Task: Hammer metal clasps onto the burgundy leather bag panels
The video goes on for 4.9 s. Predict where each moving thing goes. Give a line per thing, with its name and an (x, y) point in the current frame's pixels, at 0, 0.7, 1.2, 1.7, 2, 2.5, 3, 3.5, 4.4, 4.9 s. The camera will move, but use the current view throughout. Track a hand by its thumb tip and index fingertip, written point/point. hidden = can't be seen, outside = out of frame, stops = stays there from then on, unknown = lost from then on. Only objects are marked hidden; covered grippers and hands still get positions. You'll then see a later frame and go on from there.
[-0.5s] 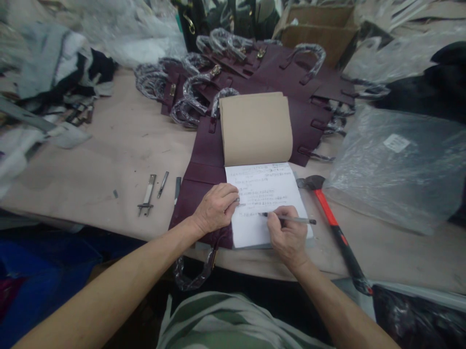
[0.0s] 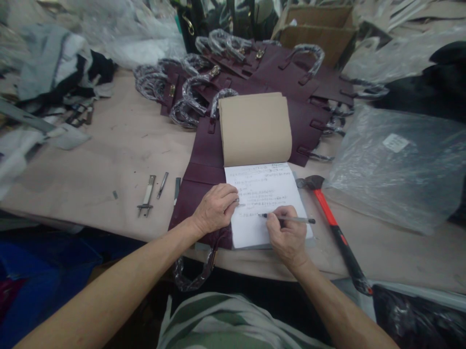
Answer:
ballpoint pen: (288, 218) (291, 219) (290, 218) (292, 219) (290, 218) (290, 218) (293, 217) (298, 216) (293, 217) (292, 217)

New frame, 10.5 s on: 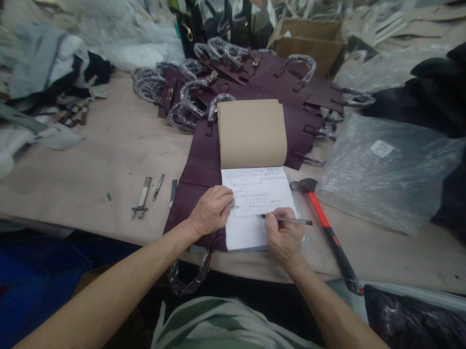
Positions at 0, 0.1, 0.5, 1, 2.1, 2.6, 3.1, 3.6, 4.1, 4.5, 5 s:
ballpoint pen: (285, 219) (285, 219) (285, 220) (286, 220) (286, 219) (287, 219) (287, 220) (287, 220) (298, 218) (291, 219) (291, 219)
right hand: (271, 213)/(272, 221) (271, 213)/(272, 221) (271, 214)/(272, 221) (272, 213)/(273, 221) (272, 213)/(272, 220) (272, 214)/(273, 221) (273, 213)/(273, 220) (273, 213)/(273, 220) (280, 211)/(280, 218) (274, 214)/(276, 219) (274, 213)/(275, 219)

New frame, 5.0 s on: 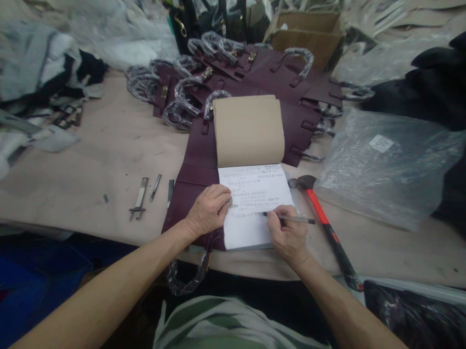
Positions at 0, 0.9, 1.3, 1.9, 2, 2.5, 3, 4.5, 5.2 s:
ballpoint pen: (288, 217) (289, 217) (288, 217) (287, 218) (287, 218) (289, 217) (289, 218) (299, 214) (301, 214)
right hand: (271, 212)/(273, 217) (272, 212)/(274, 218) (272, 212)/(274, 218) (272, 213)/(273, 220) (271, 213)/(273, 220) (273, 212)/(275, 217) (273, 213)/(274, 219) (283, 208)/(283, 214) (285, 207)/(285, 213)

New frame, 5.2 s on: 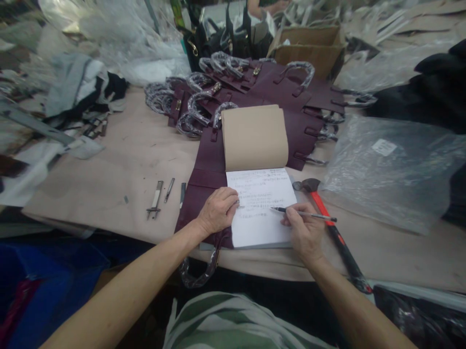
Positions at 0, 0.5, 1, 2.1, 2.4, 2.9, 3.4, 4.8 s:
ballpoint pen: (304, 214) (303, 216) (302, 216) (288, 221) (276, 226) (283, 226) stops
right hand: (289, 208)/(290, 213) (285, 211)/(287, 214) (286, 210)/(286, 216) (273, 216)/(275, 221) (263, 221)/(264, 226) (270, 220)/(271, 225) stops

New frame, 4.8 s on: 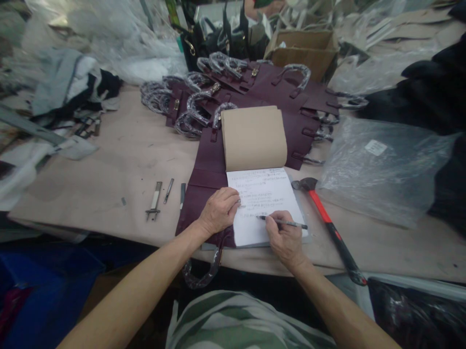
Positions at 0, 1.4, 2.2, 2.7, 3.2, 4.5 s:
ballpoint pen: (282, 222) (317, 224) (304, 237) (273, 190) (263, 168) hidden
notepad with brown cover: (259, 174) (259, 174) (259, 174) (259, 174) (258, 179) (281, 217)
left hand: (238, 203)/(241, 203) (254, 216)/(257, 212) (264, 231)/(271, 227) (229, 174)/(229, 173) (228, 151)/(227, 153) (228, 229)/(237, 211)
right hand: (269, 217)/(270, 222) (295, 216)/(293, 221) (282, 232)/(278, 240) (269, 189)/(274, 197) (273, 191)/(274, 179) unknown

